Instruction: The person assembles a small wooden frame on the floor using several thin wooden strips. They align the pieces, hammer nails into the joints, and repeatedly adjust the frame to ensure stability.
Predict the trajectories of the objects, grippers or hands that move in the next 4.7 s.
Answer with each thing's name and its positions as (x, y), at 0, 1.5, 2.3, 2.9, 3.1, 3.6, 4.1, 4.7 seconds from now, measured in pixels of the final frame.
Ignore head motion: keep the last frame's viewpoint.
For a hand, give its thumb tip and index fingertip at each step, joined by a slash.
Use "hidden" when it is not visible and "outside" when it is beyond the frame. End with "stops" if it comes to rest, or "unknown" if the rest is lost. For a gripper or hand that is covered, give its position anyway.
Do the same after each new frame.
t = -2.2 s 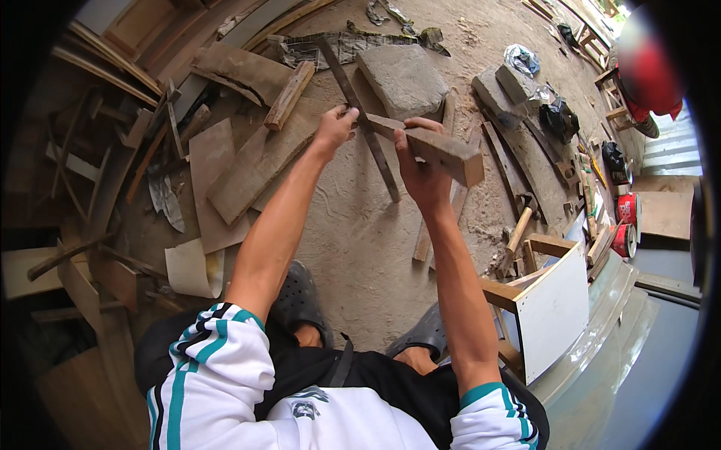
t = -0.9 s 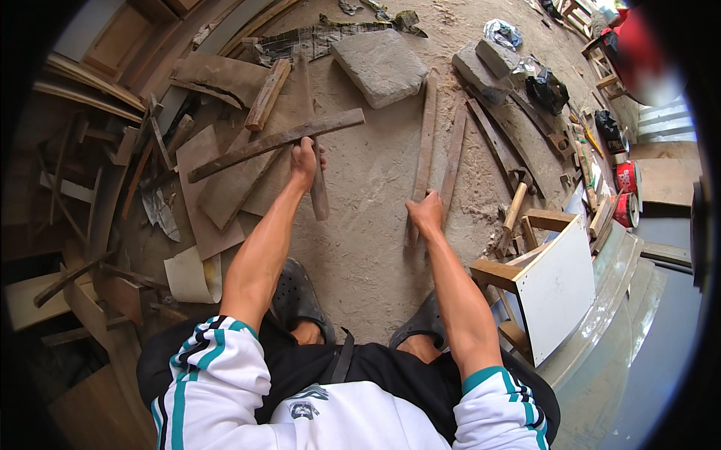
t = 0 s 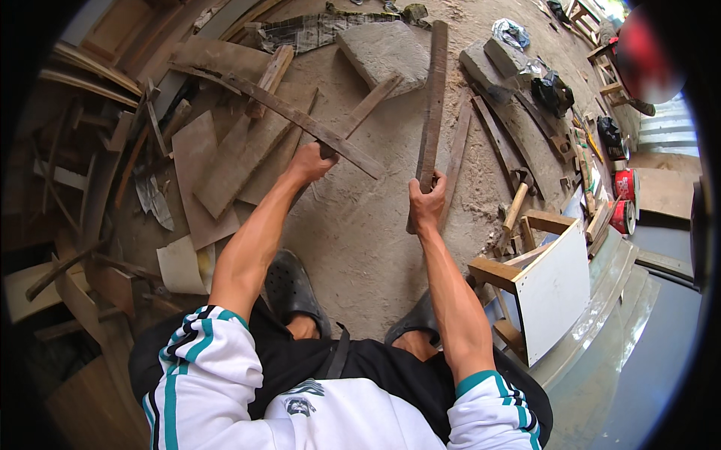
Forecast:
cross of two joined wooden strips: (335, 138) (363, 151) stops
brown wooden strip: (431, 126) (400, 127) (342, 142) (332, 132) (347, 135) (347, 141) (350, 139) (354, 137)
reddish-brown wooden strip: (454, 171) (454, 171) (449, 177) (440, 147) (407, 157) (404, 160) (406, 157) (413, 162)
left hand: (338, 158)/(327, 162) (359, 154)/(345, 148) (345, 138)/(347, 142) (353, 146)/(350, 141) (359, 143)/(356, 136) (375, 161)/(361, 159) (377, 151)/(360, 148) (395, 180)/(379, 156)
right hand: (416, 180)/(431, 172) (401, 186)/(410, 163) (434, 212)/(453, 212) (399, 173)/(414, 181) (370, 183)/(375, 191) (359, 184)/(368, 194) (364, 186)/(372, 190) (371, 189)/(376, 190)

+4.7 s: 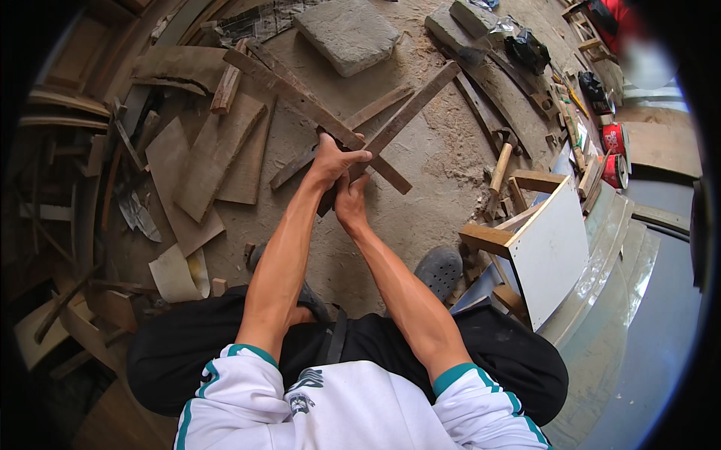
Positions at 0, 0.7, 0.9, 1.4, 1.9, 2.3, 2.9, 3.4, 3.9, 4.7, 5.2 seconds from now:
brown wooden strip: (322, 118) (323, 123) (323, 124) (333, 121) (360, 110) (367, 113) (365, 118) (351, 124) (339, 124) (356, 120) (382, 120)
reddish-brown wooden strip: (385, 134) (380, 144) (379, 151) (382, 150) (402, 151) (408, 157) (403, 155) (394, 153) (383, 151) (387, 147) (337, 84)
left hand: (370, 155)/(351, 133) (361, 162)/(340, 131) (359, 166)/(343, 134) (344, 143)/(344, 133) (303, 130)/(294, 132) (320, 156)/(309, 144) (319, 155)/(309, 144) (305, 138)/(302, 138) (260, 130)/(273, 145) (381, 166)/(364, 169) (314, 132)/(299, 114)
right hand: (346, 168)/(353, 168) (359, 158)/(368, 159) (361, 160)/(361, 167) (369, 157)/(366, 161) (395, 149)/(388, 160) (401, 155)/(395, 166) (391, 158)/(389, 168) (378, 162)/(380, 168) (370, 160)/(371, 163) (388, 143)/(386, 150) (393, 176)/(407, 171)

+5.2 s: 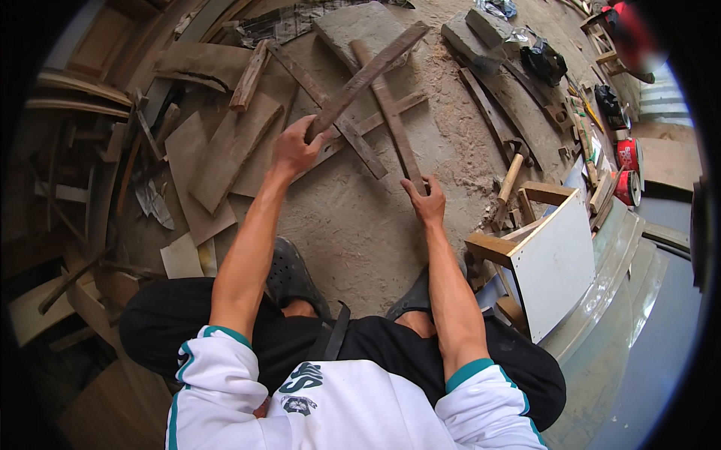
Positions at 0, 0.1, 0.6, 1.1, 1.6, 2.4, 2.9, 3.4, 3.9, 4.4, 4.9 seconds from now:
cross of two joined wooden strips: (353, 136) (353, 136) (353, 136) (353, 136) (353, 136) (353, 136) (353, 136) (353, 136) (348, 134) (327, 114) (283, 64)
brown wooden strip: (394, 125) (420, 133) (459, 151) (455, 158) stops
reddish-brown wooden strip: (353, 88) (347, 91) (363, 122) (368, 122) (360, 130) (352, 132) (356, 130) (352, 134) (421, 141) (430, 146) (406, 160)
left hand: (329, 133)/(315, 115) (321, 136)/(310, 118) (336, 154)/(327, 139) (340, 155)/(333, 137) (315, 149)/(300, 135) (275, 166)/(286, 188) (282, 169)/(285, 185) (276, 168)/(283, 182) (320, 168)/(310, 153) (297, 139)/(275, 133) (275, 106)/(250, 106)
right hand: (404, 180)/(419, 177) (414, 176)/(426, 177) (435, 177)/(454, 186) (435, 120)/(452, 118) (422, 88)/(430, 89) (425, 90)/(426, 90) (432, 86)/(433, 86) (421, 85)/(426, 90) (501, 108)/(500, 114) (509, 140)/(503, 139) (489, 119)/(481, 123)

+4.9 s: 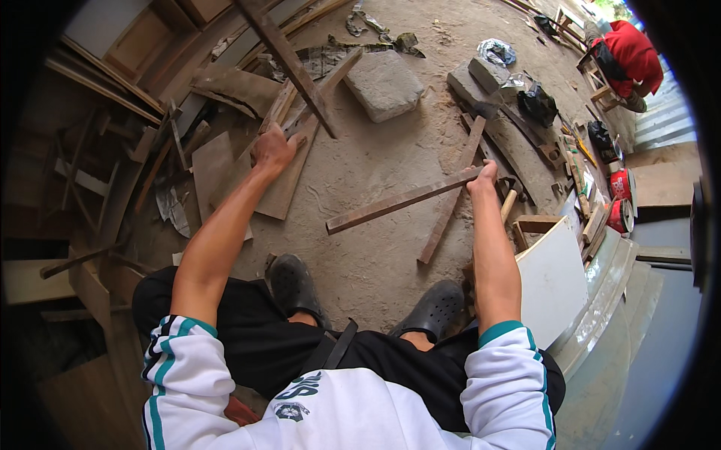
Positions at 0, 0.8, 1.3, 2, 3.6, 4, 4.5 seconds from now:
cross of two joined wooden strips: (313, 99) (335, 151) (356, 180) stops
reddish-brown wooden strip: (410, 197) (507, 154) (395, 195) (361, 196) stops
left hand: (299, 136)/(277, 134) (310, 184)/(299, 172) (333, 194)/(326, 182) (282, 201)/(283, 205) (296, 201)/(281, 201) (306, 206)/(280, 196) (308, 208)/(297, 183)
right hand: (485, 159)/(478, 163) (578, 121)/(583, 135) (467, 140)/(473, 158) (438, 164)/(448, 190) (434, 171)/(441, 168) stops

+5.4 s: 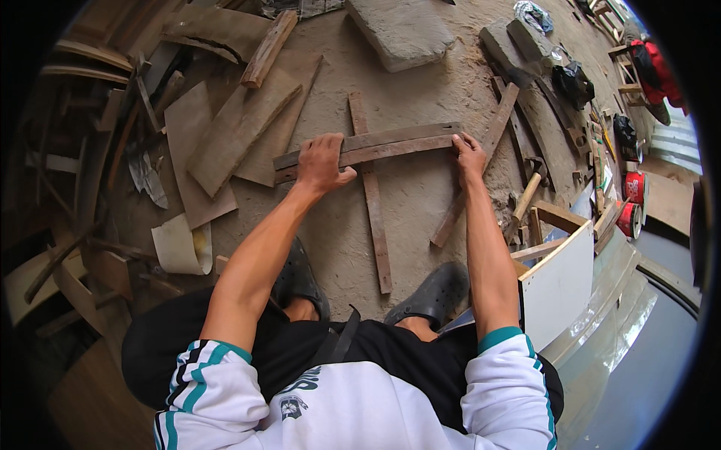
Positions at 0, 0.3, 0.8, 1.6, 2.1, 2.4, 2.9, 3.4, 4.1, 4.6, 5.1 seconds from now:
reddish-brown wooden strip: (367, 153) (367, 155) (363, 156) (371, 151) (372, 149) (371, 150) (376, 147) (378, 150) (378, 145) stops
left hand: (348, 168)/(340, 136) (350, 170)/(342, 137) (347, 172)/(342, 139) (344, 168)/(340, 135) (345, 168)/(341, 136) (340, 169)/(337, 135) (346, 166)/(344, 131) (352, 169)/(347, 135) (360, 164)/(354, 129) (361, 163)/(367, 118) (364, 164)/(372, 119)
right hand: (453, 135)/(459, 133) (453, 135)/(459, 133) (452, 135)/(458, 133) (495, 130)/(493, 136) (497, 167)/(498, 169) (532, 154)/(532, 156) (534, 121)/(533, 115) (532, 113)/(532, 113) (442, 135)/(443, 135) (390, 157)/(390, 156) (386, 153)/(382, 158)

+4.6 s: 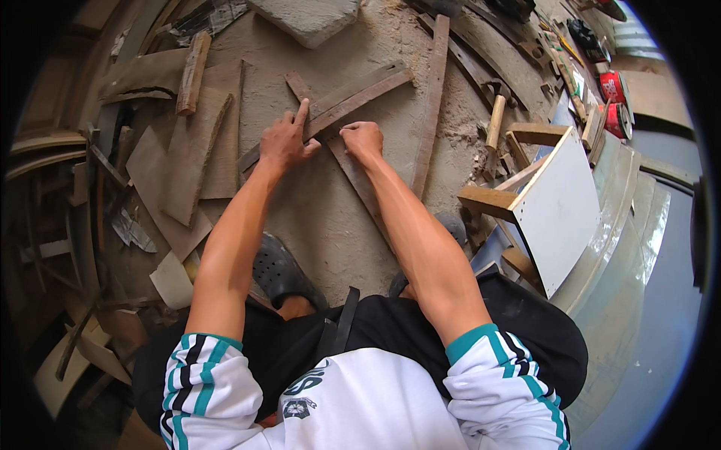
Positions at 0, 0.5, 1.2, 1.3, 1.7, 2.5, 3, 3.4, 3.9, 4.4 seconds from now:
right hand: (343, 128)/(344, 128) (338, 127)/(336, 132) (346, 125)/(346, 129) (349, 130)/(349, 133) (356, 131)/(351, 128) (326, 138)/(328, 141) (327, 140)/(330, 144) (324, 139)/(331, 143) (327, 134)/(330, 139) (329, 130)/(328, 136)

